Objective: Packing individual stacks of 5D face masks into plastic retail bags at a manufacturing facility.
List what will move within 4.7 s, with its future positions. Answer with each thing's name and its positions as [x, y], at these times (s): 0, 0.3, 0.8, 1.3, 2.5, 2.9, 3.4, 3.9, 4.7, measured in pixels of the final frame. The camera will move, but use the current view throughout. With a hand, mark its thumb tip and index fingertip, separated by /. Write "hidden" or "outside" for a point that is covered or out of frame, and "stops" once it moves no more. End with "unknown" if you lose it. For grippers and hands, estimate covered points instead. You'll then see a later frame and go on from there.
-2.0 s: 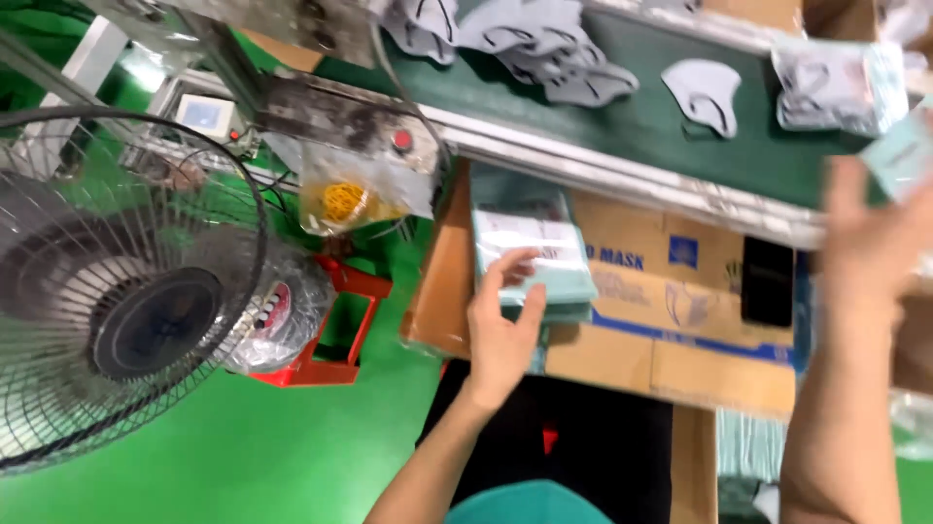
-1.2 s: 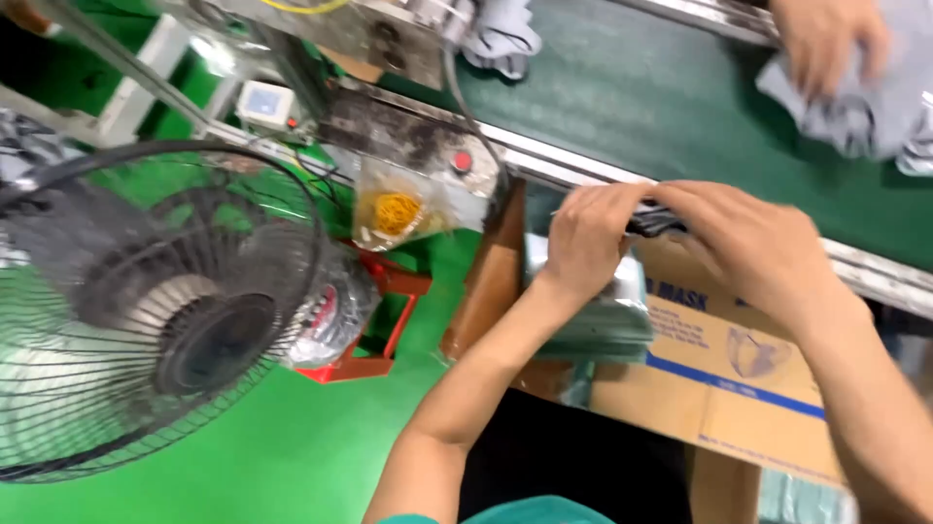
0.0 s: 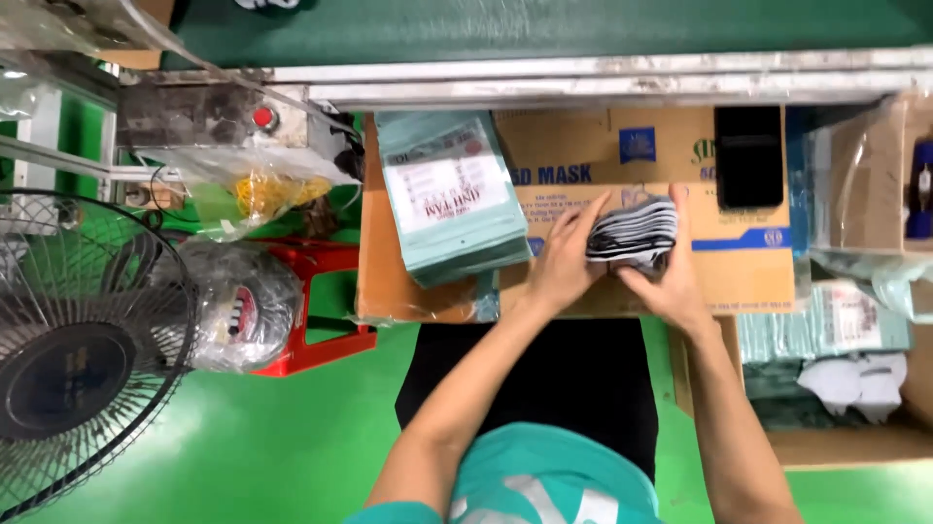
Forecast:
stack of grey masks: [634, 234] [629, 226] [453, 228] [470, 214] [556, 263] [591, 294] [584, 279] hidden hidden
teal plastic retail bag: [452, 189] [452, 189] [439, 179] [480, 147] [583, 262] [615, 272] [603, 272] hidden hidden
stack of grey masks: hidden hidden hidden hidden outside outside outside outside [590, 146]
left hand: [610, 264]/[609, 187] [556, 262]/[554, 221] [450, 222]/[456, 208] [493, 255]/[485, 246] [558, 262]/[554, 222] [537, 253]/[537, 240] [568, 265]/[565, 255] [462, 224]/[437, 174] [532, 186]/[519, 145]
right hand: [612, 271]/[680, 184] [660, 228]/[659, 207] [510, 209]/[517, 181] [540, 208]/[554, 201] [606, 269]/[615, 245] [692, 228]/[688, 231] [630, 257]/[637, 256] unknown

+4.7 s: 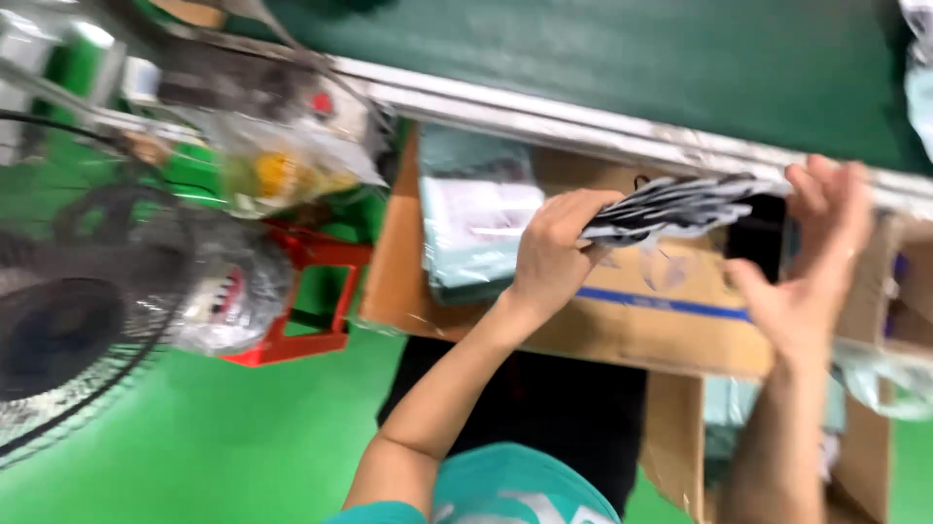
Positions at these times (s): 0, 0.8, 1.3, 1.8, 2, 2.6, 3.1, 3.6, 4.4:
stack of grey masks: [674, 208] [682, 288] [682, 273] [589, 267] [574, 266] [613, 261] [627, 222] [628, 314] [678, 355]
teal plastic retail bag: [478, 208] [478, 208] [478, 208] [478, 208] [517, 201] [605, 203] [616, 211] [625, 307] [683, 340]
left hand: [613, 237]/[615, 196] [644, 312]/[662, 237] [653, 306]/[647, 227] [518, 250]/[521, 246] [536, 252]/[547, 240] [587, 275]/[555, 223] [625, 308]/[614, 282] [680, 322]/[681, 296] [641, 324]/[654, 306]
right hand: [709, 259]/[825, 176] [658, 323]/[749, 246] [694, 291]/[705, 262] [632, 260]/[634, 240] [595, 257]/[600, 232] [652, 269]/[664, 252] [654, 286]/[650, 275] [681, 331]/[692, 320] [768, 320]/[767, 331]

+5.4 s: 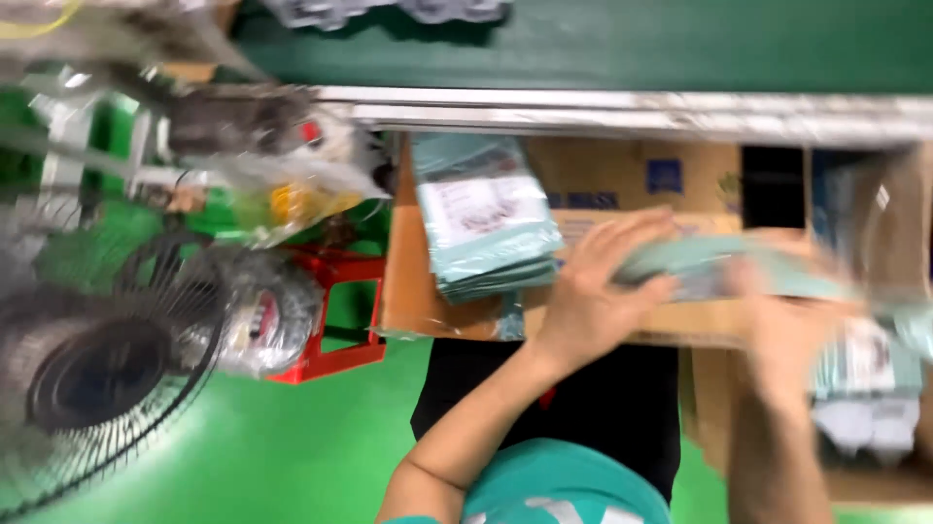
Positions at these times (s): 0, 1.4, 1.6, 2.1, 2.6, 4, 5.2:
stack of grey masks: [445, 9] [506, 199] [511, 196] [657, 270] [647, 273] [590, 249] [633, 301]
single grey mask: hidden outside [503, 41] hidden hidden hidden hidden
teal plastic retail bag: [484, 207] [484, 207] [484, 207] [484, 207] [484, 207] [566, 189] [655, 293]
left hand: [656, 284]/[642, 236] [465, 222]/[447, 184] [464, 222]/[446, 177] [644, 302]/[621, 215] [626, 296]/[616, 237] [540, 260]/[511, 228] [599, 277]/[604, 257]
right hand: [729, 266]/[741, 253] [458, 17]/outside [511, 40]/[501, 42] [649, 298]/[704, 220] [644, 304]/[694, 238] [621, 240]/[630, 225] [721, 271]/[751, 243]

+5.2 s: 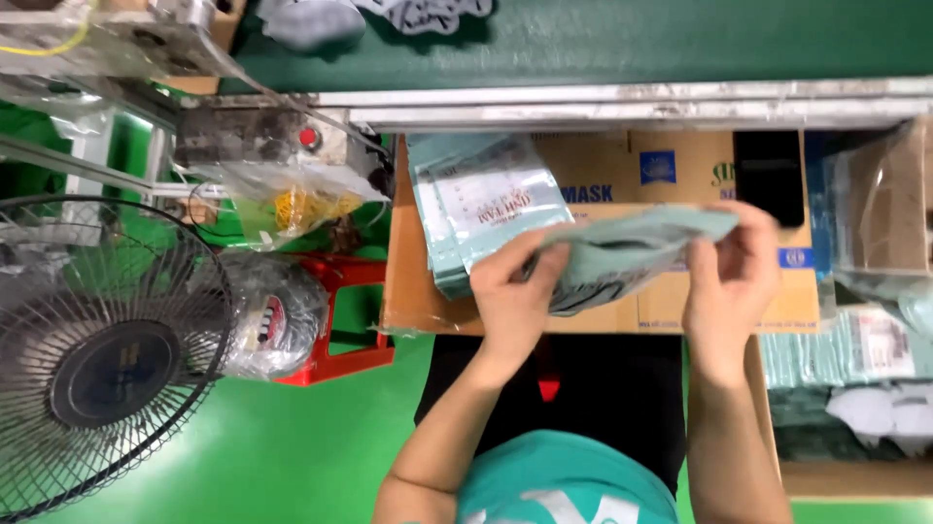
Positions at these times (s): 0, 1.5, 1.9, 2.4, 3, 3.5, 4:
stack of grey masks: [620, 274] [629, 292] hidden hidden hidden hidden hidden
teal plastic retail bag: [627, 256] [635, 276] hidden hidden hidden hidden hidden
stack of grey masks: [427, 13] [427, 13] [427, 13] [408, 2] [651, 247] [658, 251] [650, 233]
left hand: [574, 247]/[577, 227] [618, 270]/[610, 254] [504, 245]/[492, 212] [434, 190]/[406, 141] [629, 280]/[607, 194] [641, 293]/[616, 203] [625, 265]/[600, 195]
right hand: [694, 232]/[719, 202] [659, 266]/[661, 255] [685, 91]/[699, 27] [441, 19]/[423, 12] [634, 271]/[701, 183] [637, 285]/[708, 201] [657, 247]/[663, 217]

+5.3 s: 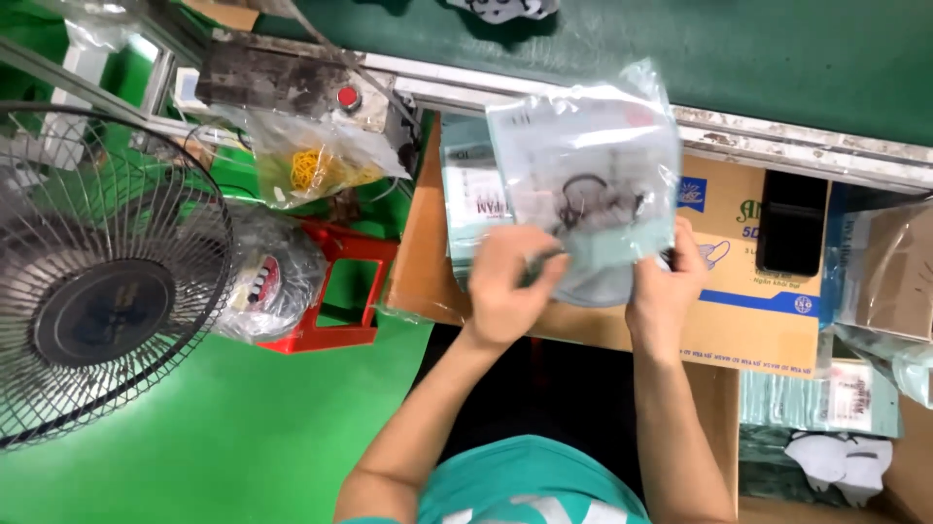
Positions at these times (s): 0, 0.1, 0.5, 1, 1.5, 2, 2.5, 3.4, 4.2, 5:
stack of grey masks: [601, 236] [598, 241] [572, 231] [638, 252] [685, 314] [679, 314] hidden hidden hidden hidden
teal plastic retail bag: [586, 172] [581, 183] [533, 190] [620, 243] [658, 291] [626, 298] outside outside stops
stack of grey masks: [507, 9] [507, 9] [507, 9] [507, 9] [507, 9] [507, 9] [507, 9] [703, 256] [720, 261] [550, 249]
left hand: [568, 254]/[546, 233] [553, 244]/[520, 204] [566, 242]/[552, 221] [644, 309]/[654, 265] [633, 279]/[634, 264] [658, 298]/[658, 288] [584, 249]/[578, 199] [653, 273]/[657, 213] [617, 273]/[626, 235] [513, 238]/[517, 232]
right hand: [624, 236]/[634, 222] [628, 236]/[641, 220] [606, 269]/[602, 259] [673, 289]/[691, 274] [776, 279]/[790, 270] [726, 293]/[733, 294] [865, 152]/[899, 123] [692, 282]/[771, 202] [730, 254]/[728, 233] [576, 237]/[578, 216]

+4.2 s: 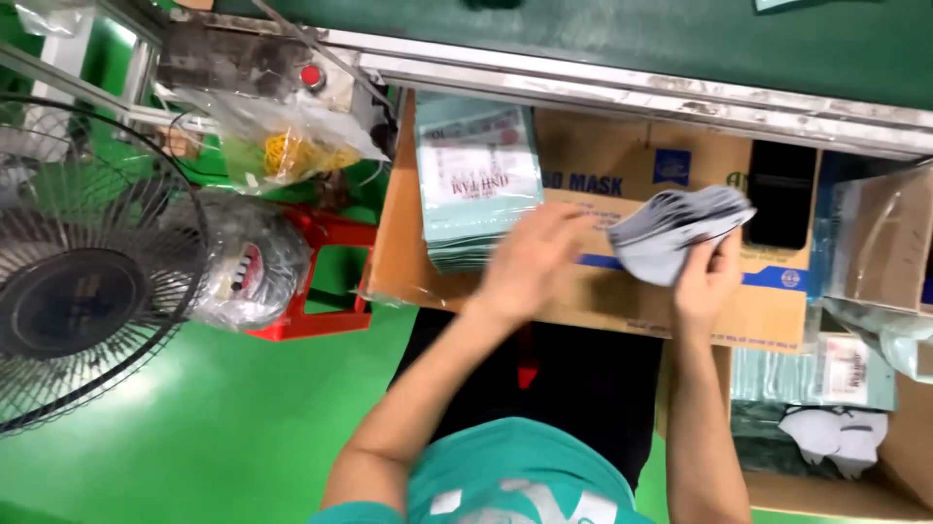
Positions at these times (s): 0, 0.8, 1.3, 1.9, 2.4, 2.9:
stack of grey masks: [678, 233] [497, 225] [525, 209] [460, 161] [478, 184] [733, 294]
teal plastic retail bag: [478, 167] [451, 167] [503, 167] [444, 114] [497, 204] [657, 262]
left hand: [578, 248]/[584, 209] [479, 217]/[482, 210] [524, 232]/[527, 217] [479, 203]/[476, 191] [491, 242]/[493, 204] [589, 246]/[597, 219]
right hand: [698, 227]/[697, 205] [540, 214]/[543, 192] [567, 213]/[580, 200] [543, 228]/[536, 221] [570, 248]/[585, 222] [728, 264]/[735, 260]

